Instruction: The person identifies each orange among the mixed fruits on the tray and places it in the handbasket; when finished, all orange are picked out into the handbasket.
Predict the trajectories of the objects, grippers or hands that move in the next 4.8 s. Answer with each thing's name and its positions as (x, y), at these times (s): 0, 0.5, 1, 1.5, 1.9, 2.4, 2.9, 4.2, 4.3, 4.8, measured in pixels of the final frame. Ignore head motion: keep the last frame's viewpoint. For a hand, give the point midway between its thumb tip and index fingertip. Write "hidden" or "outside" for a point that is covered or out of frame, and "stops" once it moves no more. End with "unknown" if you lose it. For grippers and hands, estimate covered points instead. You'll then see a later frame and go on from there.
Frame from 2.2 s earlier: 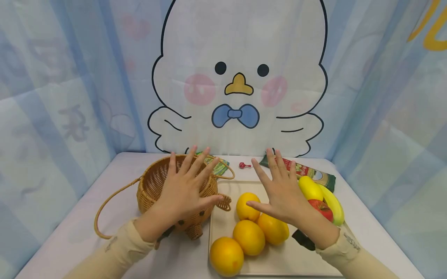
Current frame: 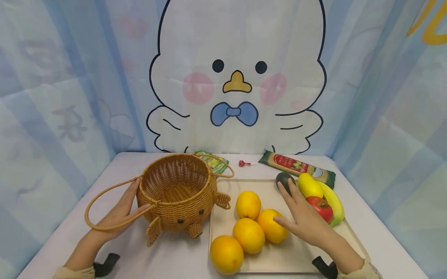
orange: (272, 226) (272, 226) (272, 225) (271, 224) (274, 217) (275, 194) (254, 167) (224, 153) (222, 153) (201, 151)
right hand: (276, 199) (269, 218) (266, 222) (265, 223) (268, 215) (269, 192) (250, 168) (219, 154) (216, 154) (196, 151)

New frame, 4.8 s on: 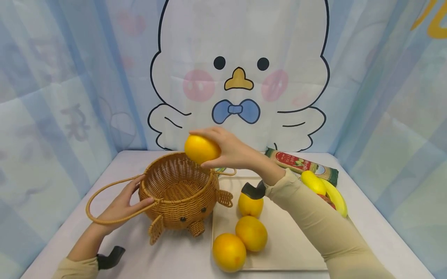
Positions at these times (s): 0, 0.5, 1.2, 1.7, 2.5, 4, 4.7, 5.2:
orange: (203, 149) (192, 148) (178, 147) (164, 147) (166, 155) (171, 177) (175, 183) (176, 185)
right hand: (198, 149) (187, 148) (174, 147) (161, 147) (164, 157) (169, 177) (172, 182) (176, 187)

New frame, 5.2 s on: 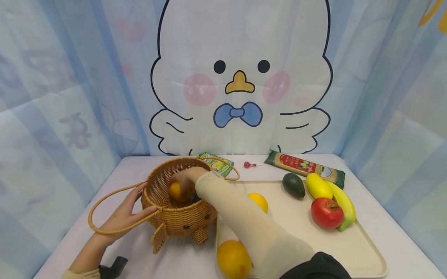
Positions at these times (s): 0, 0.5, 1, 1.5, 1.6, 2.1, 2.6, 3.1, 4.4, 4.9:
orange: (178, 191) (179, 192) (179, 193) (179, 194) (180, 194) (180, 195) (183, 197) (188, 198) stops
right hand: (178, 192) (181, 193) (181, 193) (181, 194) (181, 195) (179, 196) (177, 197) (174, 197) (169, 190) (168, 184)

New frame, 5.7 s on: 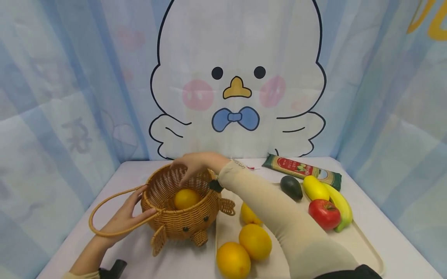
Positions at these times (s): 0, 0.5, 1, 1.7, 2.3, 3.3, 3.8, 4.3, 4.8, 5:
right hand: (177, 176) (183, 172) (194, 168) (213, 163) (244, 155) (254, 153) (258, 156) (257, 159) (256, 164) (256, 168)

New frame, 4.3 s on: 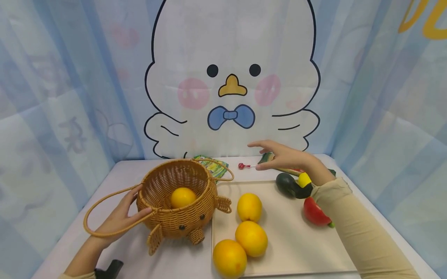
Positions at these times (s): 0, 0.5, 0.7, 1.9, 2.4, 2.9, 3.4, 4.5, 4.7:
right hand: (253, 157) (252, 161) (252, 165) (251, 177) (251, 183) (248, 195) (246, 203) stops

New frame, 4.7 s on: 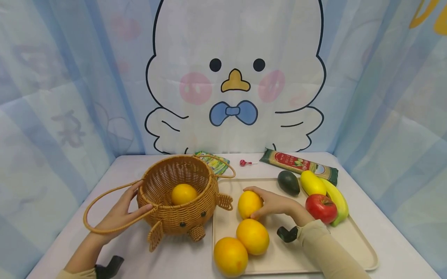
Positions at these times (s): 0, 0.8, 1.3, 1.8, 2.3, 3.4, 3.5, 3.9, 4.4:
orange: (250, 205) (252, 197) (252, 191) (252, 188) (251, 186) (238, 172) (238, 172) (238, 168) (231, 165)
right hand: (248, 201) (249, 194) (249, 189) (249, 185) (248, 183) (236, 170) (236, 169) (235, 167) (229, 165)

